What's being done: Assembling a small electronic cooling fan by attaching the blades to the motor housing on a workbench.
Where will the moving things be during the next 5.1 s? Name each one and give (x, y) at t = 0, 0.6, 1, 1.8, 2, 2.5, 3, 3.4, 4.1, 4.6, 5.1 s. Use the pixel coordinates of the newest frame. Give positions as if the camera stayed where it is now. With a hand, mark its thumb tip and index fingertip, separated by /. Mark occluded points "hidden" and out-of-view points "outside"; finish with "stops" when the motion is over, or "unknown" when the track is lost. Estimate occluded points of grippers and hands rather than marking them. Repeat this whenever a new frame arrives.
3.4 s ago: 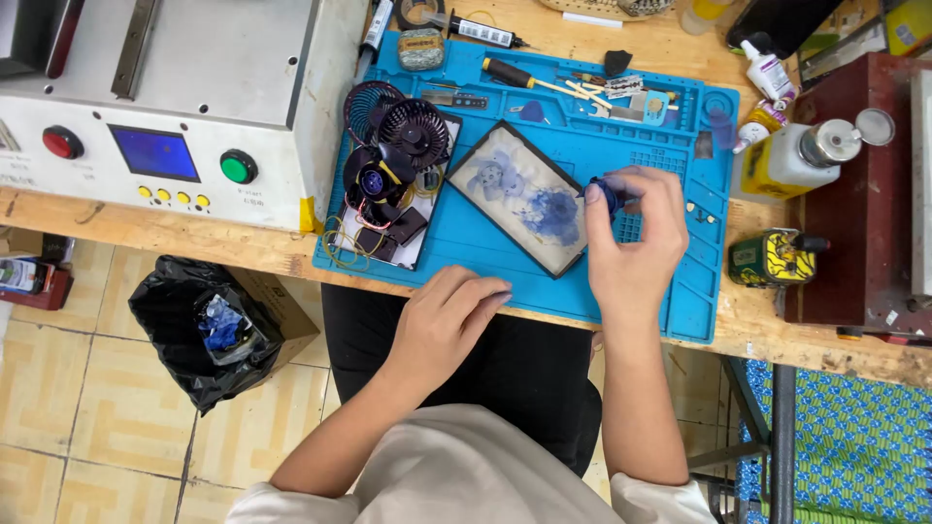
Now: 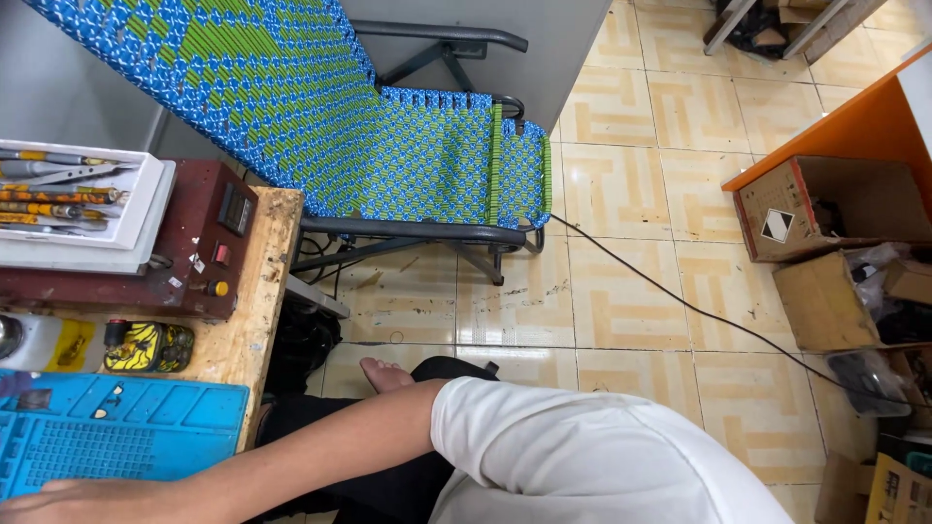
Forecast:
crumpled blue-stained cloth: hidden hidden (80, 380) outside outside outside outside outside outside outside outside
right hand: (353, 371)/(368, 361) (305, 401)/(285, 370) (37, 411)/(27, 396) outside outside outside outside outside outside outside outside

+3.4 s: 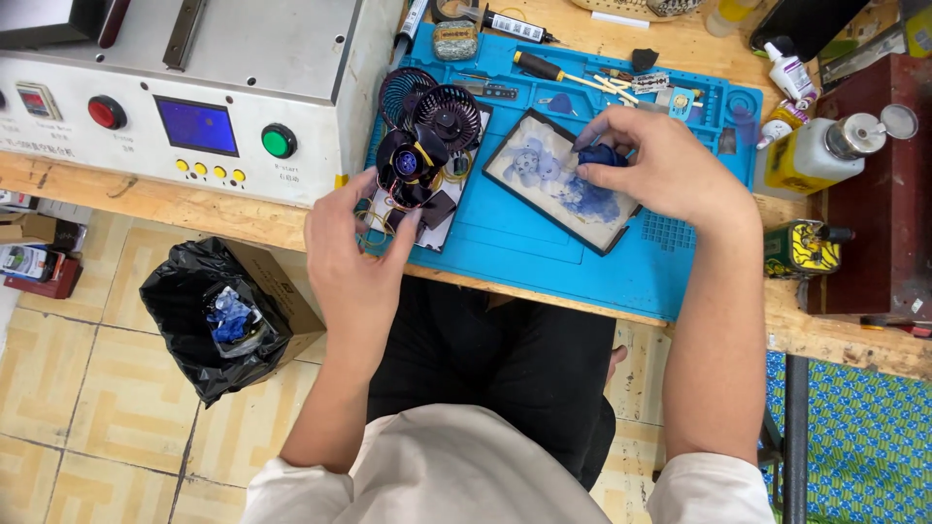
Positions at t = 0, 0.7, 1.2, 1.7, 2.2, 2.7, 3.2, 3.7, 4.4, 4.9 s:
crumpled blue-stained cloth: (600, 156) (597, 166) (596, 216) stops
dark purple three-blade fan propeller: (409, 162) (409, 156) (409, 159) (405, 158) (409, 158) (624, 97) (699, 79) (668, 94) (623, 109) (618, 107)
yellow rubber band: hidden hidden hidden hidden hidden (575, 87) (656, 96) (628, 125) (589, 146) (584, 141)
left hand: (413, 210)/(372, 173) (439, 197)/(400, 127) (437, 197)/(397, 120) (432, 193)/(399, 111) (429, 188)/(400, 103) (571, 172)/(539, 38) (628, 162)/(643, 76) (617, 183)/(617, 104) (566, 126)/(575, 129) (564, 118)/(568, 106)
right hand: (583, 170)/(579, 140) (563, 181)/(566, 167) (571, 158)/(571, 157) (572, 163)/(570, 148) (573, 162)/(571, 145) (651, 151)/(600, 54) (663, 135)/(633, 24) (605, 140)/(608, 52) (566, 167)/(568, 90) (570, 163)/(568, 95)

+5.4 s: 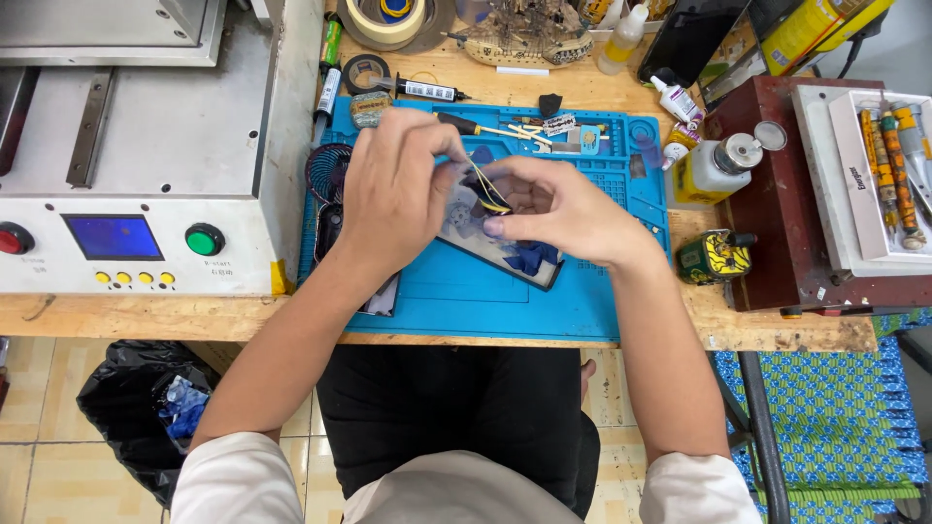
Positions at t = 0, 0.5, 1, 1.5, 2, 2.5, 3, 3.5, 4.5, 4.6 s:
dark purple three-blade fan propeller: (488, 196) (506, 175) (510, 223) (493, 221) (492, 207) (502, 202) (533, 155) (537, 142) stops
yellow rubber band: (485, 186) (452, 141) (444, 153) (440, 173) (444, 179) (346, 72) (405, 152) (344, 256) (321, 302) (322, 288)
yellow rubber band: hidden hidden hidden hidden hidden (505, 212) (539, 160) (541, 144) stops
left hand: (465, 160)/(461, 149) (394, 117)/(397, 119) (378, 108)/(382, 108) (376, 126)/(380, 129) (378, 141)/(378, 140) (354, 98)/(371, 101) (386, 152)/(385, 152) (334, 248)/(324, 249) (306, 296)/(295, 298) (309, 285)/(299, 280)
right hand: (493, 222)/(480, 176) (494, 212)/(483, 156) (513, 254)/(473, 210) (494, 253)/(466, 216) (482, 236)/(472, 199) (493, 239)/(482, 168) (519, 178)/(506, 129) (520, 156)/(513, 119) stops

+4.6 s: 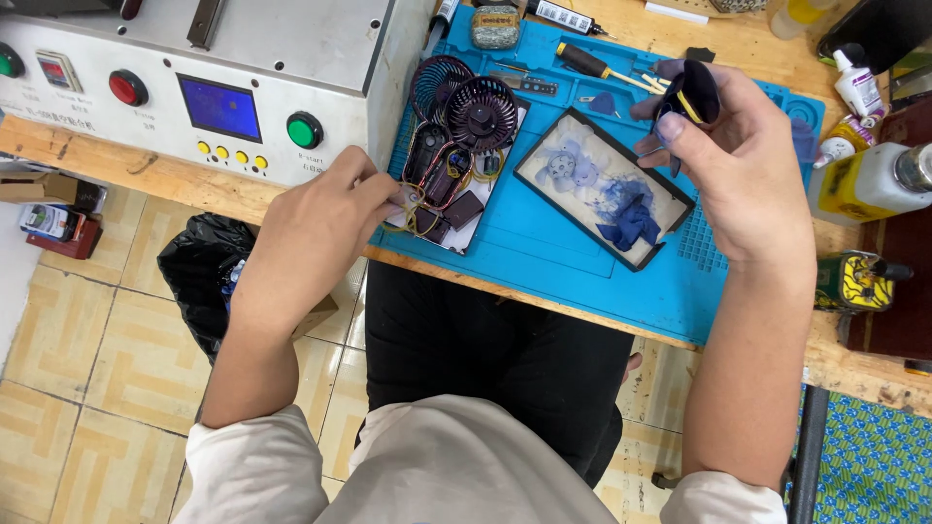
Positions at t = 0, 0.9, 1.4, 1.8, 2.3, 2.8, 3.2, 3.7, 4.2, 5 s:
dark purple three-blade fan propeller: (684, 103) (659, 129) (638, 148) (637, 149) (639, 159) (607, 182) (653, 148) (602, 185) (629, 164) (702, 200)
yellow rubber band: (687, 106) (663, 138) (634, 162) (640, 157) (633, 140) (611, 189) (637, 129) (613, 152) (632, 155) (650, 90)
left hand: (392, 204)/(383, 197) (501, 127)/(511, 91) (640, 135)/(632, 135) (628, 117)/(625, 125) (570, 68)/(597, 89) (625, 140)/(639, 119) (594, 71)/(593, 83) (596, 98)/(602, 94) (623, 85)/(661, 90) outside/(562, 4)
right hand: (662, 117)/(664, 70) (639, 155)/(626, 91) (616, 183)/(608, 115) (617, 179)/(601, 133) (622, 201)/(611, 126) (594, 201)/(577, 172) (643, 179)/(631, 103) (597, 214)/(581, 197) (611, 194)/(596, 153) (728, 233)/(657, 147)

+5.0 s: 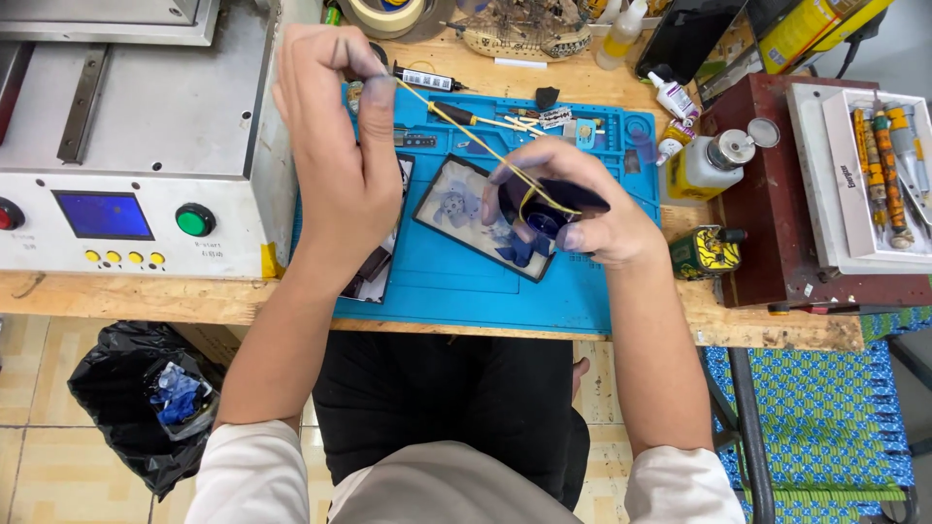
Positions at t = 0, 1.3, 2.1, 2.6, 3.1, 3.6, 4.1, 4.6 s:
dark purple three-blade fan propeller: (545, 213) (547, 186) (527, 178) (521, 167) (529, 161) (520, 149) (525, 143) (505, 146)
yellow rubber band: (473, 137) (262, 75) (324, 210) stops
yellow rubber band: (524, 213) (528, 176) (519, 197) (515, 183) (523, 188) (517, 176) (520, 187) (487, 169)
left hand: (374, 80)/(382, 85) (253, 102)/(257, 100) (487, 219)/(478, 214) (514, 198)/(520, 189) (505, 193)/(504, 185) (507, 181)/(505, 176) (504, 193)/(502, 195) (472, 185)/(461, 185)
right hand: (565, 234)/(505, 177) (562, 196)/(506, 140) (544, 192)/(496, 121) (539, 177)/(487, 118) (551, 177)/(504, 117) (536, 165)/(501, 108) (532, 155)/(508, 92) (493, 164)/(493, 114)

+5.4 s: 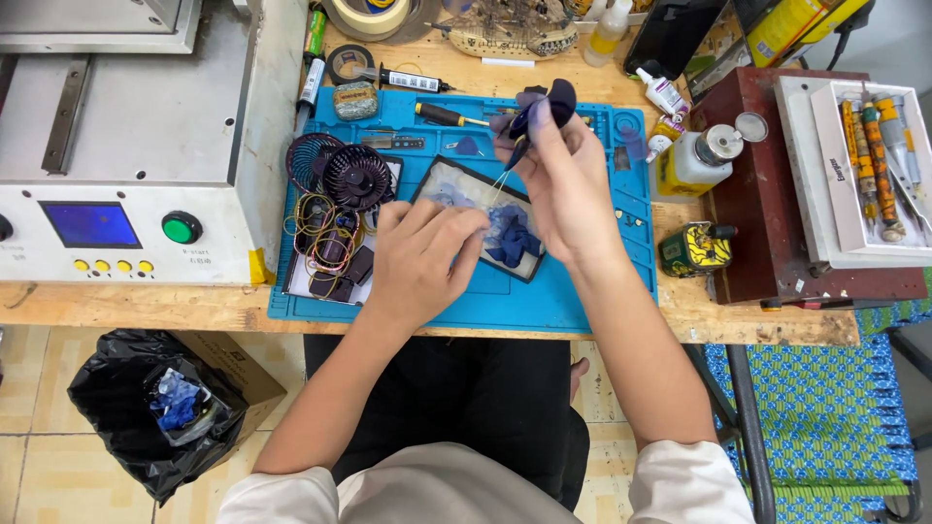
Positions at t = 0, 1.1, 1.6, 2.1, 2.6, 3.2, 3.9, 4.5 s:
dark purple three-blade fan propeller: (534, 119) (548, 117) (529, 119) (561, 103) (519, 123) (550, 110) (582, 94) (541, 143)
yellow rubber band: (498, 186) (504, 180) (465, 164) (501, 185) (453, 187) (476, 194) (415, 280) (317, 214)
left hand: (478, 221)/(483, 220) (468, 210)/(479, 207) (413, 192)/(427, 194) (463, 256)/(467, 259) (405, 221)/(415, 218) (430, 249)/(440, 249) (406, 265)/(416, 260) (317, 222)/(320, 207)
right hand: (540, 111)/(519, 103) (558, 100)/(525, 118) (513, 128)/(517, 102) (541, 111)/(560, 86) (495, 141)/(533, 82) (519, 124)/(567, 74) (547, 105)/(600, 61) (555, 138)/(500, 96)

